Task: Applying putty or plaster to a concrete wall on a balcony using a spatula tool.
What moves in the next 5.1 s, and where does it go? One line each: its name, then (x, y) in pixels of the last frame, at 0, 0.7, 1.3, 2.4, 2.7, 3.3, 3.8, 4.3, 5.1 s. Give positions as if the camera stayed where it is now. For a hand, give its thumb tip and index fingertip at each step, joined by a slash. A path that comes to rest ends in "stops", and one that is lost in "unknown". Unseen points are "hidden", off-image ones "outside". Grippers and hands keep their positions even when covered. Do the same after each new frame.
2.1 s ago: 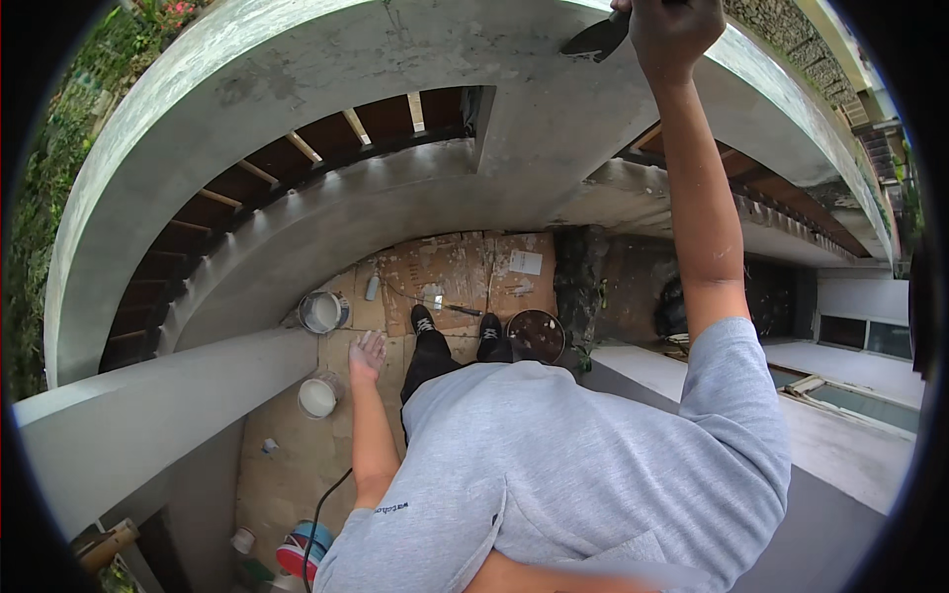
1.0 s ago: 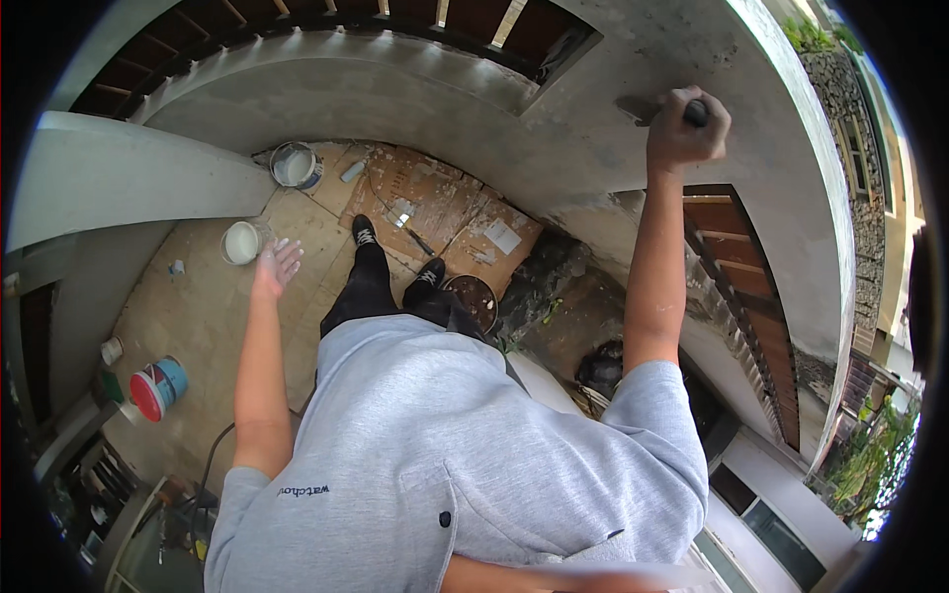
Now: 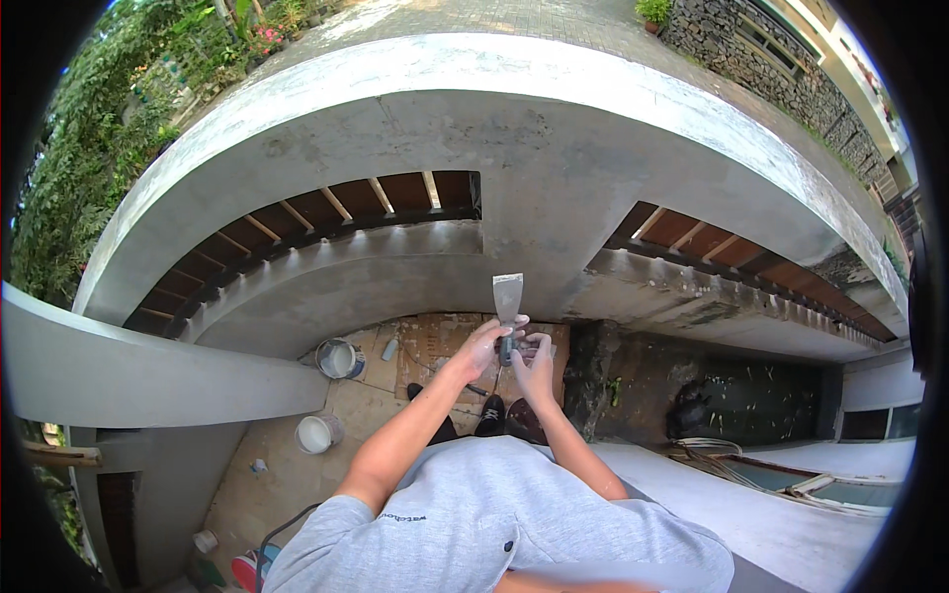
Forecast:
metal putty knife with dark handle: (507, 316) (528, 222) (544, 232) (582, 236) (587, 230) (569, 236) (580, 234) stops
left hand: (509, 328)/(523, 320) (527, 222)/(536, 244) (544, 234)/(562, 251) (574, 235)/(591, 236) (578, 230)/(602, 231) (562, 232)/(587, 237) (573, 234)/(597, 243) (576, 228)/(599, 236) (573, 234)/(596, 244)
right hand: (515, 350)/(525, 344) (529, 242)/(525, 239) (552, 256)/(557, 247) (587, 257)/(596, 250) (594, 248)/(603, 245) (577, 254)/(585, 247) (588, 255)/(595, 251) (590, 248)/(597, 244) (585, 255)/(592, 249)

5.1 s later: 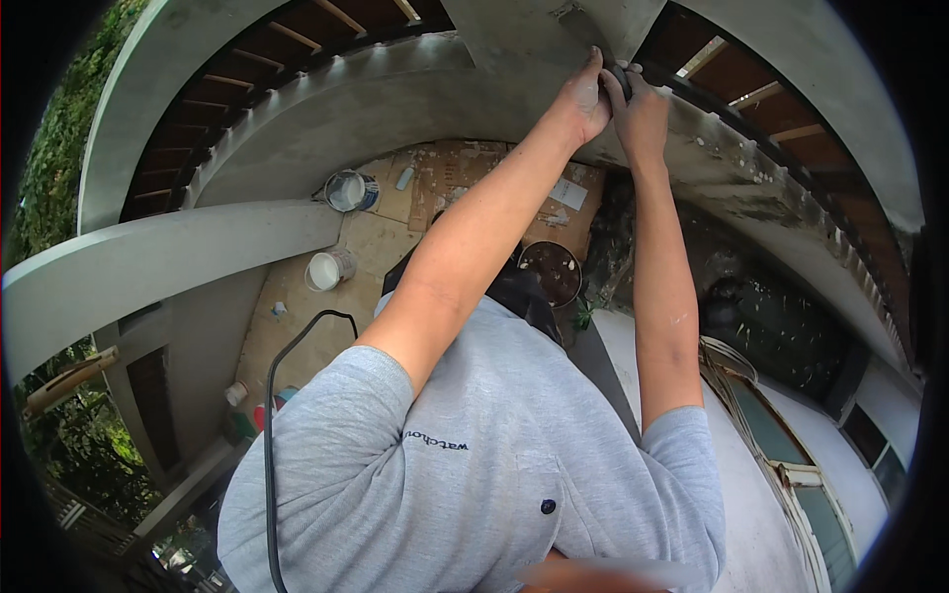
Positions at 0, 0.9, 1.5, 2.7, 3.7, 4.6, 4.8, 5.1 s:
metal putty knife with dark handle: (601, 50) outside outside outside (554, 45) (381, 155) (427, 168) (489, 154)
left hand: (586, 46)/(619, 64) (617, 6)/(664, 10) (462, 115)/(493, 117) (398, 217)/(417, 211) (399, 206)/(411, 202) (405, 168)/(388, 163) (425, 175)/(419, 161) (466, 178)/(465, 147)
right hand: (600, 74)/(615, 70) outside outside outside (532, 26)/(544, 35) (362, 160)/(368, 151) (437, 164)/(446, 156) (504, 171)/(517, 161)

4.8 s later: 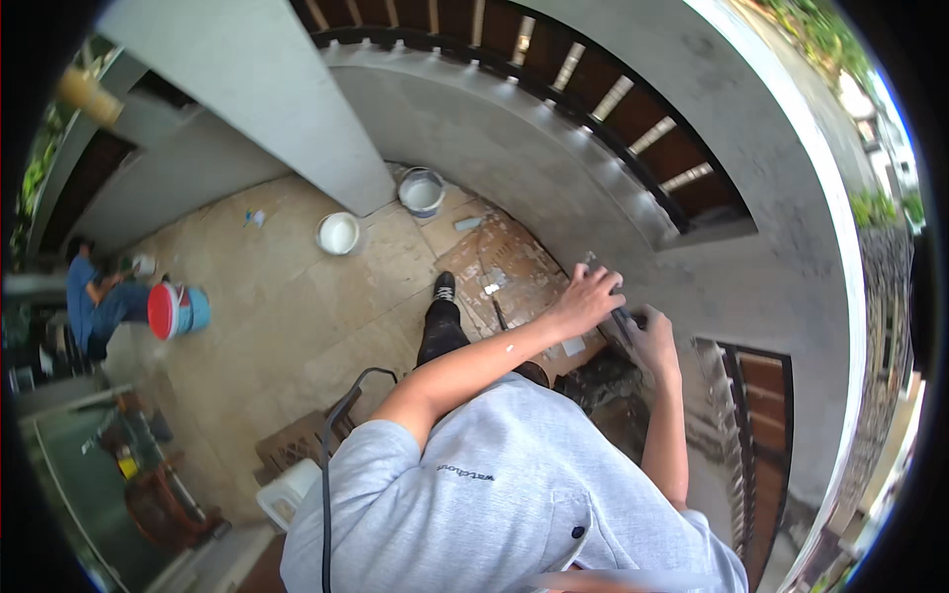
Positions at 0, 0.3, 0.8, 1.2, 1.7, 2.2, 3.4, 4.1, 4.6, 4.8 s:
metal putty knife with dark handle: (617, 311) (651, 340) (793, 333) (777, 310) (736, 295) (767, 298) (703, 296) (682, 299) (706, 315) (690, 312)
left hand: (610, 313)/(618, 303) (630, 341)/(650, 326) (487, 120)/(485, 121) (376, 214)/(377, 224) (489, 273)/(481, 278) (486, 247)/(481, 255) (453, 222)/(469, 234) (424, 237)/(441, 247) (445, 243)/(460, 255) (458, 245)/(472, 257)
right hand: (630, 320)/(632, 316) (648, 356)/(653, 353) (794, 342)/(800, 334) (777, 319)/(781, 310) (744, 308)/(749, 297) (778, 320)/(781, 312) (709, 309)/(710, 310) (684, 315)/(684, 313) (707, 324)/(710, 325) (696, 325)/(697, 325)

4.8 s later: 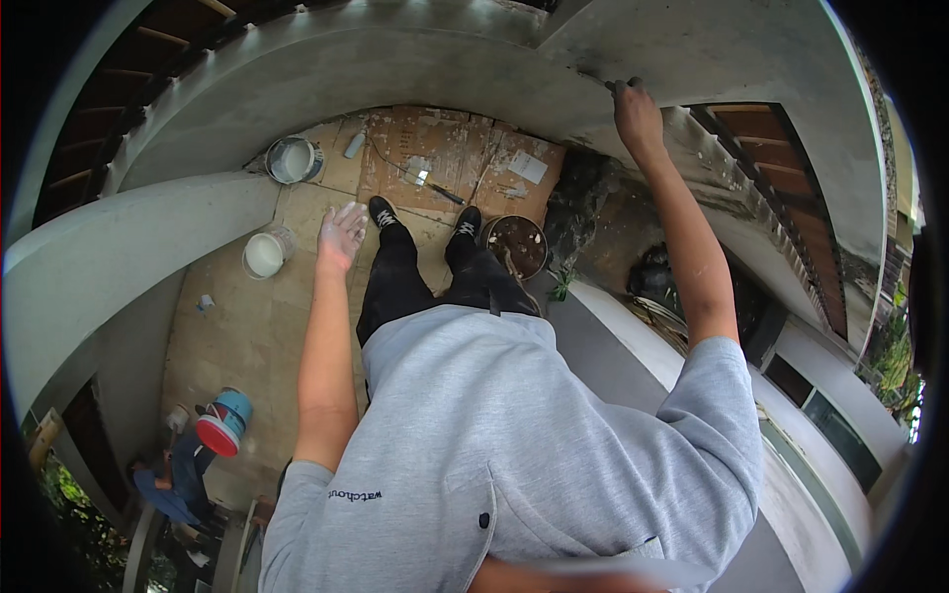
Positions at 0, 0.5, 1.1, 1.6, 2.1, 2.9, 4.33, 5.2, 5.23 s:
metal putty knife with dark handle: (608, 85) (632, 76) (599, 79) (626, 79) (624, 63) (635, 65) (569, 70) (559, 75) (553, 75)
left hand: (331, 209)/(353, 203) (333, 220)/(355, 215) (319, 238)/(340, 229) (320, 247)/(340, 241) (329, 199)/(350, 194) (329, 242)/(347, 235) (324, 238)/(337, 233) (318, 249)/(330, 242) (316, 251)/(329, 244)
right hand: (626, 95)/(627, 94) (644, 84)/(645, 79) (615, 92)/(613, 88) (637, 93)/(638, 81) (633, 73)/(639, 71) (645, 78)/(649, 69) (575, 78)/(579, 79) (570, 81)/(569, 80) (566, 82)/(565, 81)

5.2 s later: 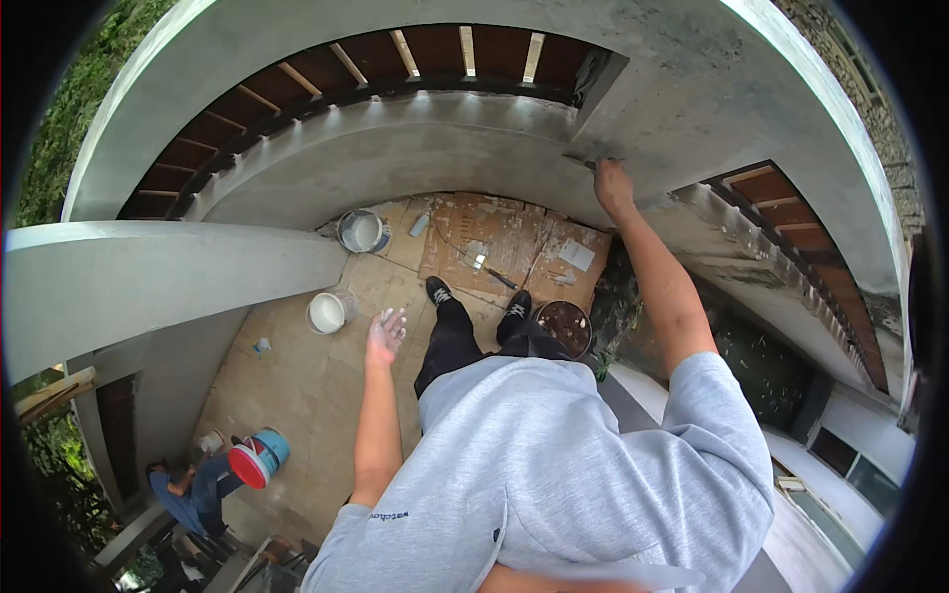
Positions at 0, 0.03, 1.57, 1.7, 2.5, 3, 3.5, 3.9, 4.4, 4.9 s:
metal putty knife with dark handle: (590, 165) (586, 165) (543, 277) (549, 275) (552, 270) (563, 271) (701, 163) (726, 148) (676, 234) (682, 275)
left hand: (380, 312)/(392, 308) (378, 313)/(390, 310) (488, 248)/(481, 242) (491, 246)/(485, 239) (485, 247)/(487, 241) (494, 240)/(494, 234) (542, 237)/(541, 231) (564, 216)/(559, 211) (537, 227)/(535, 222) (585, 157)/(568, 131)
right hand: (600, 170)/(600, 169) (597, 171)/(596, 170) (567, 286)/(557, 283) (572, 286)/(563, 282) (574, 280)/(562, 279) (586, 285)/(580, 283) (705, 187)/(703, 188) (729, 174)/(725, 175) (686, 253)/(681, 257) (688, 292)/(683, 297)

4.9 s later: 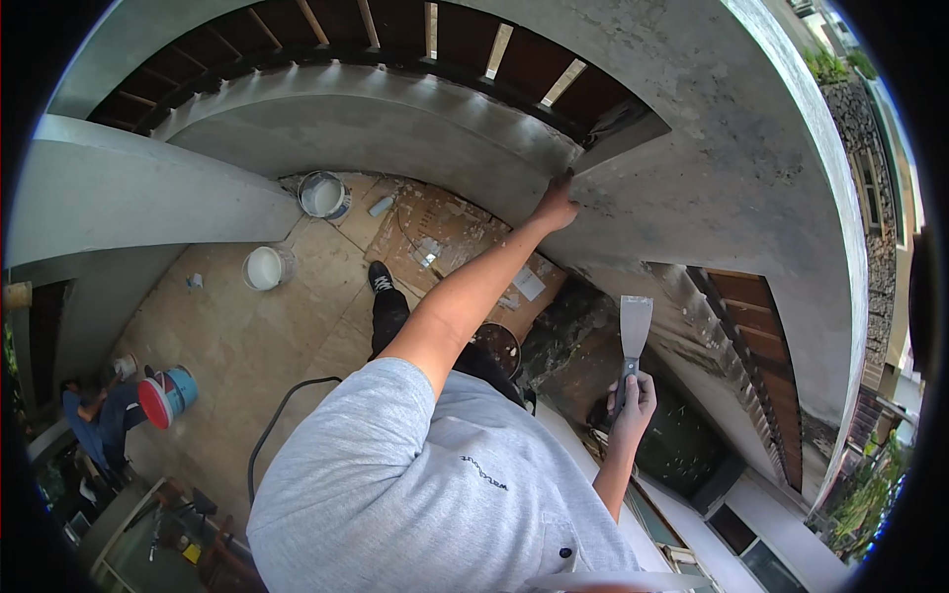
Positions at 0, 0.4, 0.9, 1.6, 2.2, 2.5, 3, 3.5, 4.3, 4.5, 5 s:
metal putty knife with dark handle: (632, 356) (629, 358) (616, 372) (630, 382) (627, 372) (631, 394) (551, 455) (490, 486) (486, 484) (479, 485) (499, 486)
left hand: (575, 201)/(568, 168) (563, 198)/(563, 188) (518, 177)/(549, 177) (639, 210)/(647, 221) (568, 206)/(609, 227) (590, 232)/(614, 258) (623, 357)/(609, 375) (592, 483)/(563, 484) (598, 539)/(582, 518) (600, 574)/(603, 557) outside
right hand: (632, 374)/(626, 377) (630, 378)/(624, 382) (618, 392)/(611, 397) (632, 401)/(623, 404) (626, 392)/(618, 392) (626, 409)/(618, 407) (542, 464)/(537, 461) (481, 491)/(477, 487) (475, 491)/(471, 487) (469, 490)/(464, 488) (489, 489)/(485, 487)

